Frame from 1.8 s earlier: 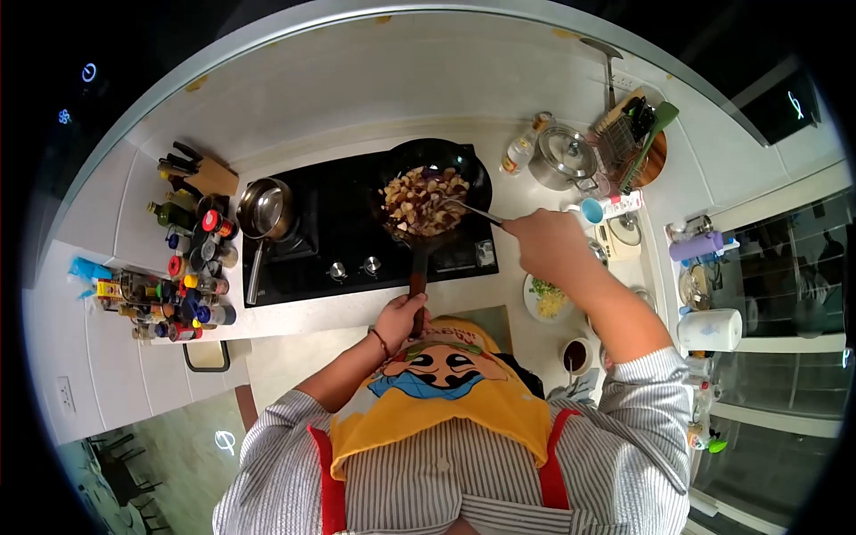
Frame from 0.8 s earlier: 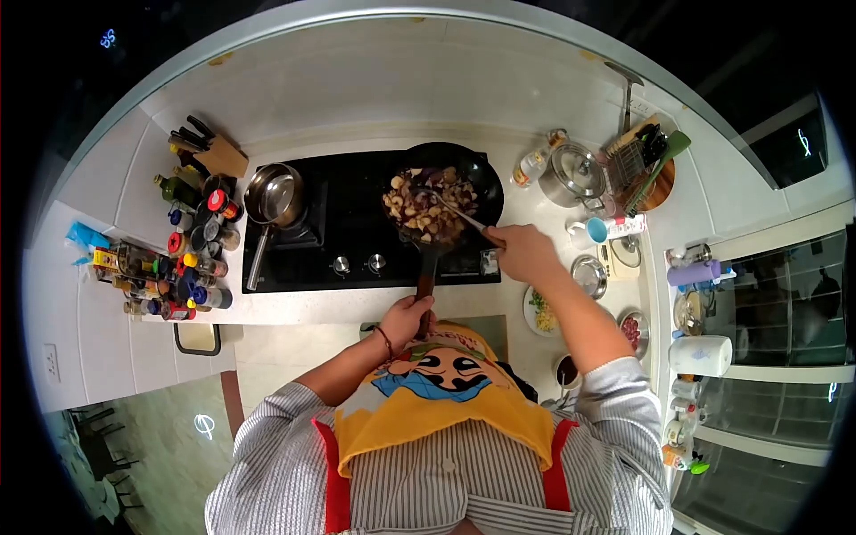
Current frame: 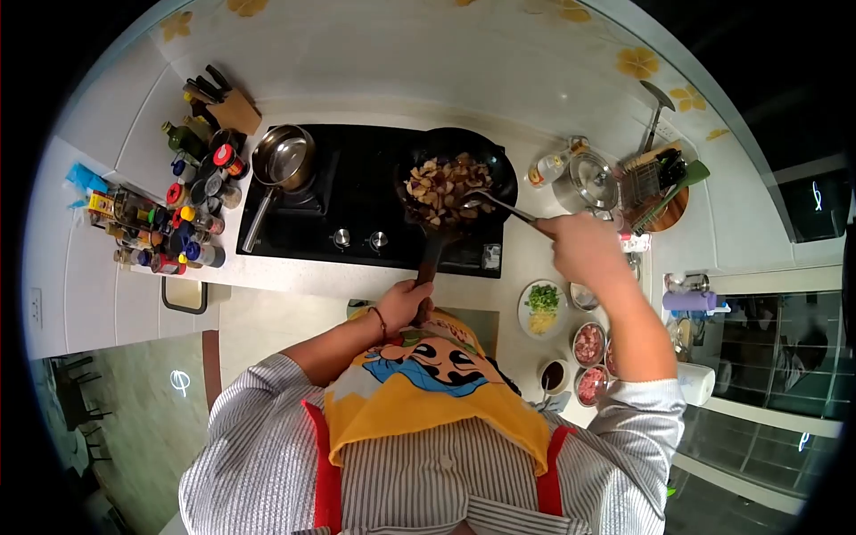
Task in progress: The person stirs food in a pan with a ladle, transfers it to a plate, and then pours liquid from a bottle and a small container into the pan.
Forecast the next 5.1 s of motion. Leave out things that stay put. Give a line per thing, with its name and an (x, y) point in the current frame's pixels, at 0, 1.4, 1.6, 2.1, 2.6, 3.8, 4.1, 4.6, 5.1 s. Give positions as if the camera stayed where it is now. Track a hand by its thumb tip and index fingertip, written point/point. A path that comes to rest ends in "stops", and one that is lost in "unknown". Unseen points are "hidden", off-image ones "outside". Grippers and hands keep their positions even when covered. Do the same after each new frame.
metal ladle with wooden handle: (506, 206) (482, 177) (488, 183) (477, 211) (497, 199) (503, 210) (502, 204) (534, 216) (500, 206)
right hand: (566, 246)/(547, 226) (525, 208)/(512, 195) (524, 225)/(511, 206) (528, 259)/(512, 231) (526, 238)/(513, 219) (547, 246)/(530, 227) (535, 237)/(524, 218) (584, 258)/(569, 245) (537, 243)/(527, 229)

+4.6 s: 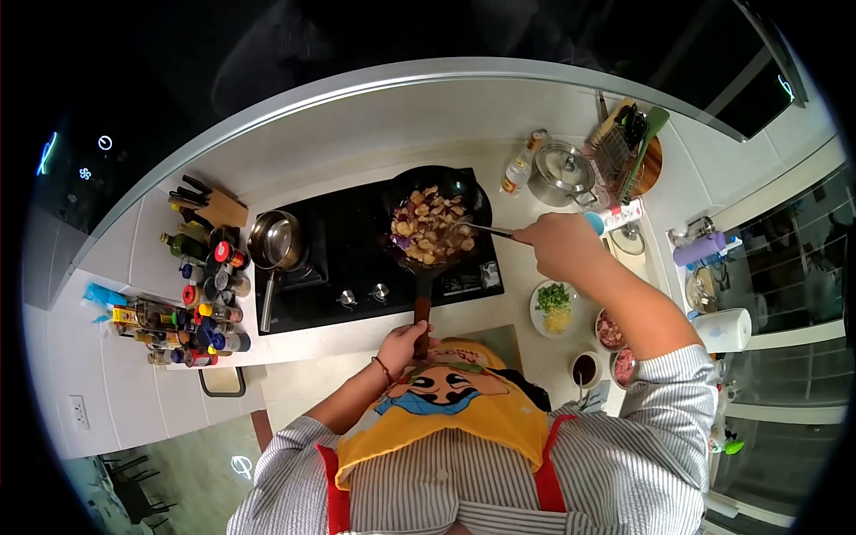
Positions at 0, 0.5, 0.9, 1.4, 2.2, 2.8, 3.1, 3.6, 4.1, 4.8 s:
black wok with wooden handle: (433, 218) (434, 218) (433, 219) (432, 221) (431, 219) (429, 218) (422, 219) (409, 222) (404, 225) (399, 230)
metal ladle with wooden handle: (487, 229) (462, 229) (471, 223) (475, 206) (478, 236) (475, 243) (472, 239) (450, 223) (444, 229) (440, 246)
right hand: (546, 250)/(531, 243) (507, 251)/(495, 241) (513, 248)/(497, 236) (510, 237)/(499, 225) (523, 254)/(515, 250) (526, 260)/(503, 248) (522, 253)/(502, 242) (484, 243)/(469, 228) (505, 248)/(485, 236) (492, 253)/(476, 241)

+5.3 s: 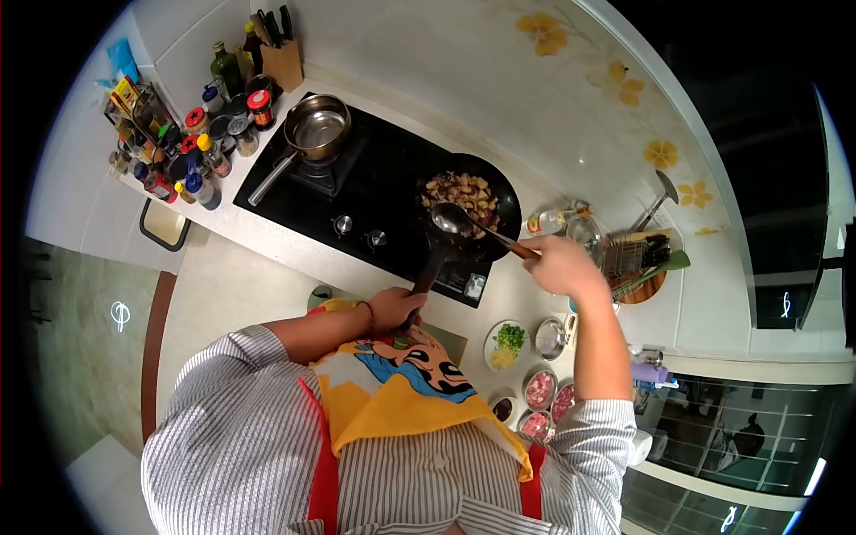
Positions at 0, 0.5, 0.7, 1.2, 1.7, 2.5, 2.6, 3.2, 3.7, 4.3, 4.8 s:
black wok with wooden handle: (465, 206) (474, 207) (477, 206) (487, 212) (487, 212) (494, 216) stops
metal ladle with wooden handle: (488, 233) (518, 220) (509, 241) (511, 249) (520, 231) (527, 210) (524, 205) (528, 228) (547, 230) (531, 238) (542, 235)
left hand: (424, 296)/(422, 312) (427, 297)/(424, 311) (428, 297)/(425, 312) (389, 251)/(390, 232) (402, 248)/(390, 234) (426, 295)/(424, 304) stops
right hand: (532, 264)/(524, 246) (537, 264)/(532, 241) (535, 287)/(532, 262) (519, 297)/(525, 273) (524, 241)/(530, 244) (579, 202)/(564, 215) (576, 197)/(561, 206) (573, 207)/(560, 223) (581, 213)/(570, 227) (580, 221)/(569, 241) (582, 218)/(566, 233)

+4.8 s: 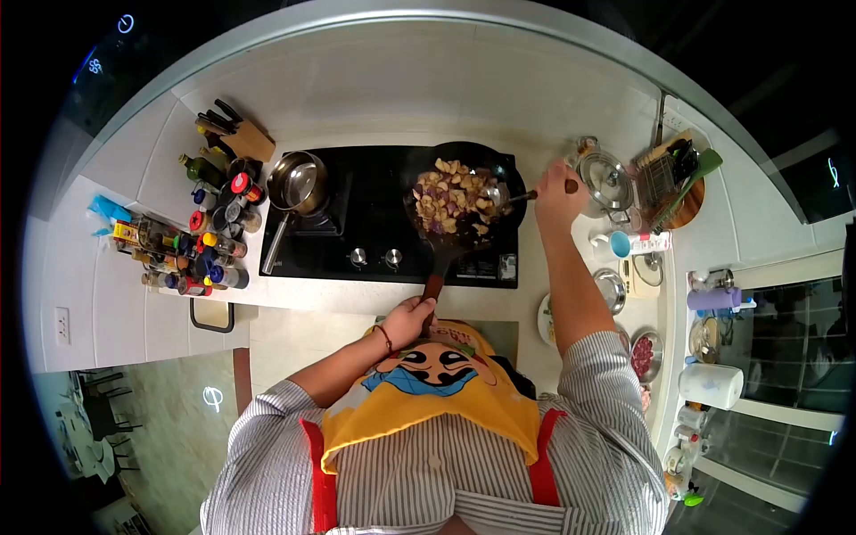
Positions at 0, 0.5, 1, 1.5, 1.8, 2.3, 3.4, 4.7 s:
black wok with wooden handle: (465, 197) (462, 197) (463, 197) (461, 194) (460, 193) (461, 194) (455, 198) (445, 200)
metal ladle with wooden handle: (522, 198) (515, 191) (502, 184) (501, 178) (499, 178) (494, 188) (503, 198) (475, 227)
right hand: (556, 161)/(548, 185) (540, 161)/(536, 185) (529, 160)/(523, 186) (544, 148)/(531, 168) (535, 143)/(526, 163) (543, 153)/(532, 177) (534, 247)/(531, 227) (528, 259)/(519, 233)

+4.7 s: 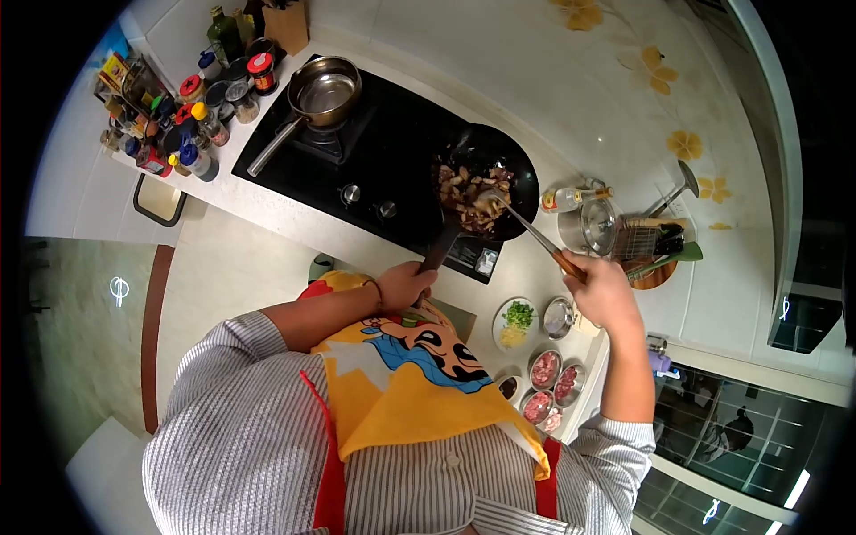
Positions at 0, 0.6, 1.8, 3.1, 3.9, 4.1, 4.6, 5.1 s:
black wok with wooden handle: (484, 182) (484, 182) (491, 182) (473, 176) (473, 176) (473, 176) (501, 196) (512, 360)
metal ladle with wooden handle: (530, 229) (510, 209) (542, 217) (570, 276) (542, 268) (536, 258) (540, 268) (553, 440)
left hand: (435, 273)/(429, 285) (436, 272)/(431, 285) (439, 277)/(431, 288) (396, 222)/(400, 209) (411, 242)/(403, 244) (415, 226)/(391, 204) (466, 263)/(456, 288) (422, 453)/(416, 447)
right hand: (569, 279)/(566, 253) (527, 246)/(531, 227) (558, 261)/(559, 243) (556, 304)/(553, 300) (532, 312)/(538, 294) (526, 307)/(534, 288) (522, 314)/(533, 300) (533, 477)/(546, 466)

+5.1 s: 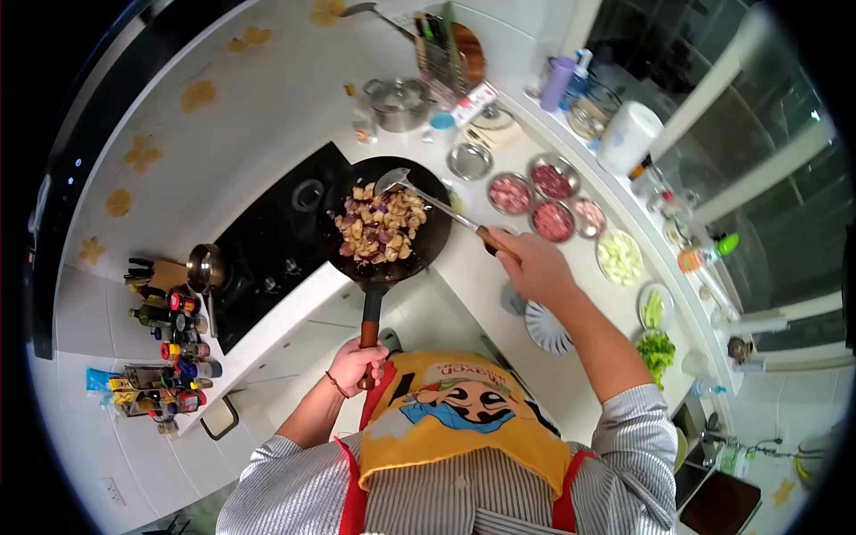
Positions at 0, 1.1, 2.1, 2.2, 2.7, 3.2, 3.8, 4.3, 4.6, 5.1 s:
black wok with wooden handle: (388, 221) (540, 282) (540, 293) (544, 296) (540, 296) stops
metal ladle with wooden handle: (445, 210) (625, 351) (625, 350) (621, 337) (619, 349) (602, 363) (627, 354) (622, 352) (612, 349) (618, 355)
left hand: (386, 349)/(379, 349) (511, 402)/(504, 397) (512, 413)/(507, 411) stops
right hand: (506, 256)/(496, 232) (649, 394)/(646, 377) (650, 392)/(645, 375) (644, 379)/(641, 361) (643, 387)/(638, 370) (633, 401)/(628, 383) (649, 398)/(643, 381) (648, 392)/(643, 375) (637, 391)/(633, 374) (642, 399)/(638, 381)

